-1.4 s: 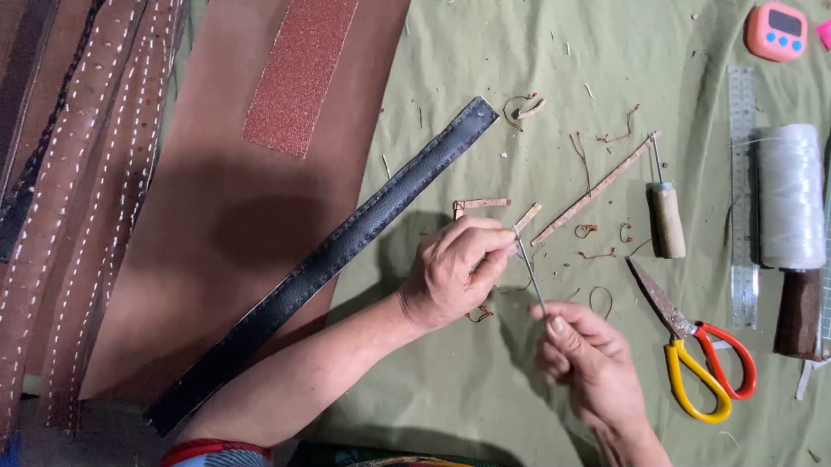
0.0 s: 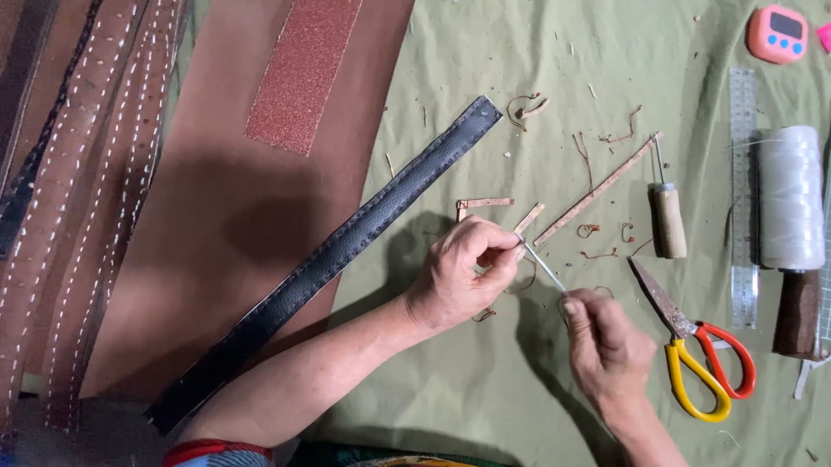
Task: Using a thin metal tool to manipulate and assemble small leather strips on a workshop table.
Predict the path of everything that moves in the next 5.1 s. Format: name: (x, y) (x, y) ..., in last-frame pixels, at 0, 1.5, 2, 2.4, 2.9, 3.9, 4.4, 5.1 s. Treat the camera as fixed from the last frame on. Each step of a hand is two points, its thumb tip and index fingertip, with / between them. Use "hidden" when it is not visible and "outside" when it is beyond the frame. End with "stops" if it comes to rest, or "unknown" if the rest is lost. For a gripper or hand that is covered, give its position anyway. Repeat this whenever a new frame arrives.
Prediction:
thin metal screwdriver: (558, 285) (551, 293) (545, 298) (557, 294) (549, 303) (524, 304) stops
short tan leather strip: hidden (518, 245) (518, 246) (518, 244) (507, 237) (485, 222) (495, 235) (506, 265)
left hand: (512, 248)/(509, 248) (513, 251)/(528, 243) (517, 254)/(527, 249) (520, 256)/(524, 249) (497, 232)/(509, 228) (486, 230)/(502, 201) (499, 240)/(518, 220) (509, 262)/(531, 253)
right hand: (571, 307)/(572, 301) (555, 316)/(556, 301) (547, 324)/(540, 308) (563, 311)/(568, 298) (556, 322)/(554, 314) (531, 329)/(525, 315) stops

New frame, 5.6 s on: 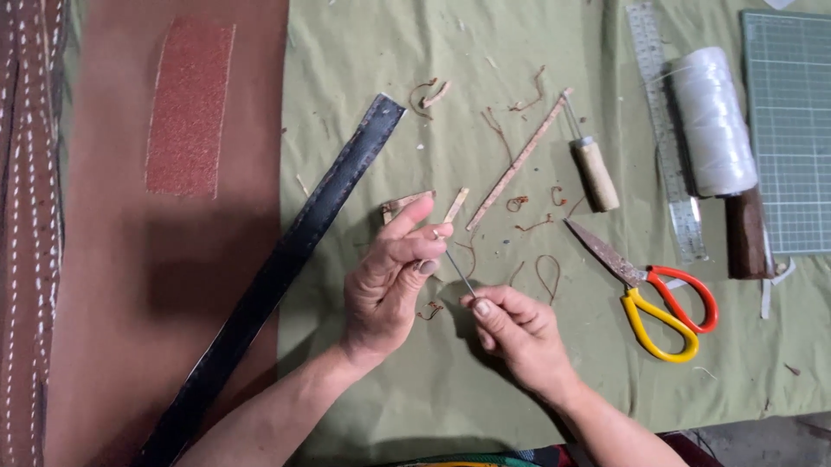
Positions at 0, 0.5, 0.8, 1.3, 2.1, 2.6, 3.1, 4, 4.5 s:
thin metal screwdriver: (471, 291) (472, 286) (453, 309) (626, 282) (579, 235) (564, 246) (491, 209) (488, 221) (488, 229)
short tan leather strip: (435, 239) (410, 226) (395, 219) (370, 206) (447, 263) (459, 256) stops
U-shaped frame of tied tan strips: (391, 211) (391, 211) (391, 211) (391, 211) (391, 211) (418, 241) (422, 287) (418, 274) (425, 275)
left hand: (430, 260)/(438, 256) (419, 240)/(427, 235) (332, 226)/(350, 199) (382, 219)/(371, 188) (445, 254)/(449, 236) (422, 207)/(416, 209) (435, 237)/(444, 229) (429, 230)/(430, 227) (442, 240)/(443, 231)
right hand: (480, 307)/(463, 304) (480, 306)/(475, 296) (467, 331)/(452, 334) (628, 313)/(628, 303) (583, 261)/(586, 254) (566, 264)/(570, 261) (471, 234)/(463, 227) (479, 271)/(466, 244) (469, 260)/(464, 254)

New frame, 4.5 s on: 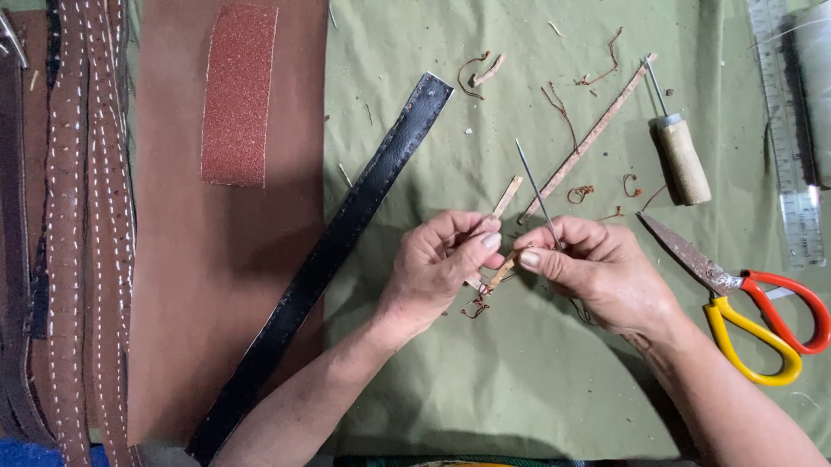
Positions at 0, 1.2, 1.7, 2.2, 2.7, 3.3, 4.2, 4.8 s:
thin metal screwdriver: (549, 226) (538, 232) (578, 206) (593, 195) (556, 224) (554, 221) (551, 215) (696, 252)
short tan leather strip: (510, 261) (525, 255) (539, 220) (549, 207) (506, 253) (486, 238) (473, 231) (468, 222)
U-shaped frame of tied tan strips: (475, 282) (460, 251) (480, 266) (484, 266) (497, 266) (496, 270) (482, 272) (492, 264)
brown thread: (513, 277) (513, 277) (513, 277) (520, 254) (523, 249) (527, 243) (583, 207) (570, 207)
left hand: (495, 239)/(497, 228) (481, 224)/(473, 209) (496, 242)/(498, 230) (495, 240)/(499, 220) (508, 258)/(501, 235) (506, 253)/(508, 234) (493, 236)/(497, 233) (485, 228)/(483, 218)
right hand: (526, 260)/(520, 253) (542, 251)/(535, 244) (557, 229)/(563, 237) (564, 222)/(567, 203) (519, 260)/(527, 241) (520, 252)/(529, 235) (557, 234)/(539, 227) (659, 252)/(653, 248)

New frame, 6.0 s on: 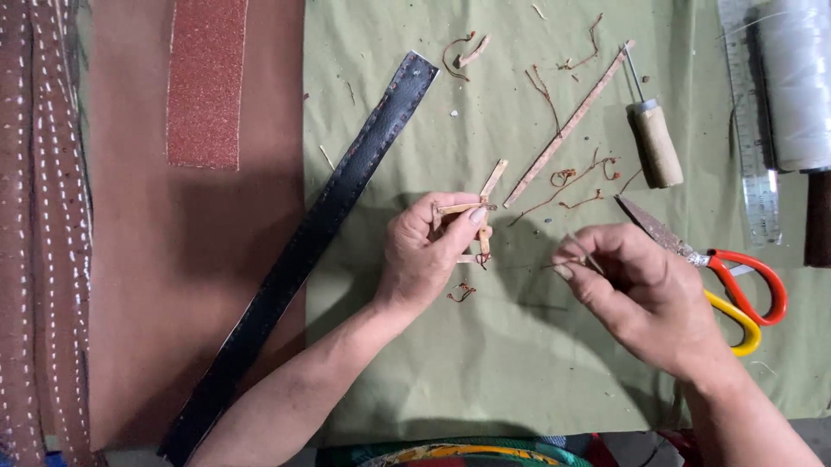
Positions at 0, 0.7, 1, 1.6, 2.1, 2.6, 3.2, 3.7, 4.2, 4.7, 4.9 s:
thin metal screwdriver: (592, 261) (525, 198) (521, 205) (528, 236) (515, 233) (512, 201) (523, 194) (523, 238) (513, 236) stops
short tan leather strip: (460, 208) (461, 210) (462, 214) (453, 208) (452, 211) (459, 223) (452, 224) (452, 224) (457, 227) stops
U-shaped frame of tied tan strips: (473, 252) (475, 251) (478, 253) (475, 248) (473, 251) (484, 258) (487, 272) (481, 267) stops
long brown thread: (543, 267) (495, 214) (495, 217) (502, 244) (498, 244) (493, 226) stops
left hand: (479, 213)/(482, 206) (482, 215)/(483, 205) (489, 226)/(482, 208) (479, 221)/(471, 190) (479, 219)/(468, 184) (485, 227)/(478, 210) (485, 224)/(482, 214) (480, 223)/(480, 213) (483, 227)/(484, 216) stops
right hand: (569, 276)/(571, 261) (517, 215)/(518, 206) (511, 213)/(514, 205) (544, 248)/(527, 235) (525, 238)/(514, 233) (495, 209)/(498, 216) (524, 202)/(500, 206) (531, 252)/(508, 224) (520, 250)/(498, 221) (522, 249)/(501, 223) (521, 244)/(498, 214)

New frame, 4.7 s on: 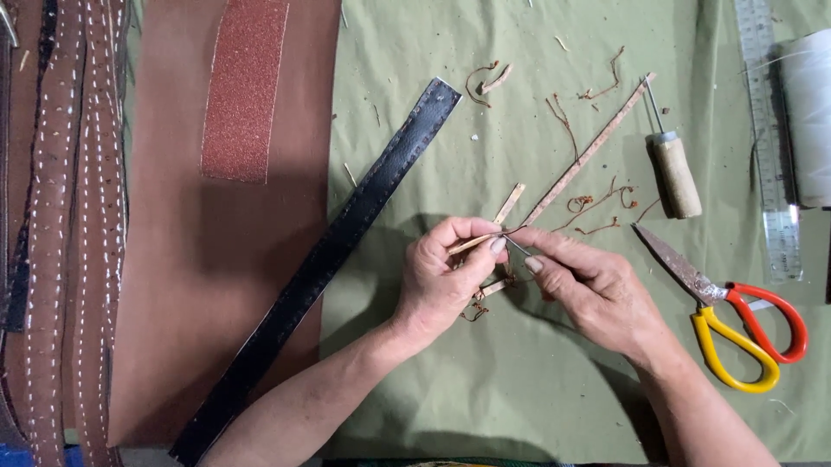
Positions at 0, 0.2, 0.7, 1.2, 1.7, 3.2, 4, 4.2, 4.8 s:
left hand: (500, 248)/(496, 233) (499, 248)/(496, 232) (498, 248)/(495, 231) (503, 249)/(502, 231) (498, 239)/(499, 228) (496, 245)/(494, 232) (504, 251)/(500, 237) (501, 248)/(500, 238) (482, 231)/(495, 235)

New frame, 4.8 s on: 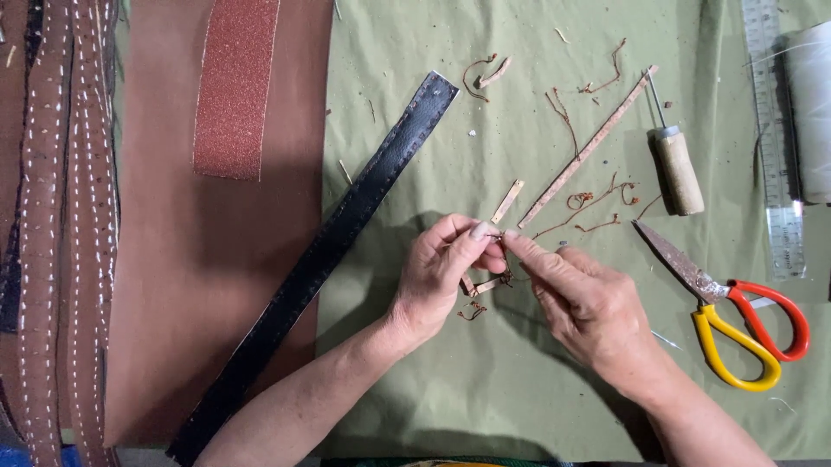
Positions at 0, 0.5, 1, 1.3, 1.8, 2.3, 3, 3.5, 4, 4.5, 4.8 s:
short tan leather strip: (483, 236) (468, 247) (467, 243) (462, 241) (465, 243) (465, 243) (465, 244) (485, 242) (470, 256) hidden hidden
left hand: (482, 228)/(495, 232) (497, 250)/(498, 236) (494, 241)/(497, 232) (491, 234)/(495, 232) (491, 235)/(495, 233) (496, 236)/(498, 233) (497, 237)/(498, 234) (473, 224)/(501, 233) (500, 247)/(506, 234) (490, 238)/(497, 230) (492, 237)/(499, 228)
right hand: (539, 275)/(515, 236) (546, 274)/(515, 239) (544, 272)/(514, 236) (528, 272)/(508, 233) (525, 272)/(512, 240) (519, 267)/(507, 232) (515, 266)/(505, 231) (516, 263)/(504, 230) (524, 264)/(515, 232) (524, 272)/(514, 238) (523, 273)/(511, 237)

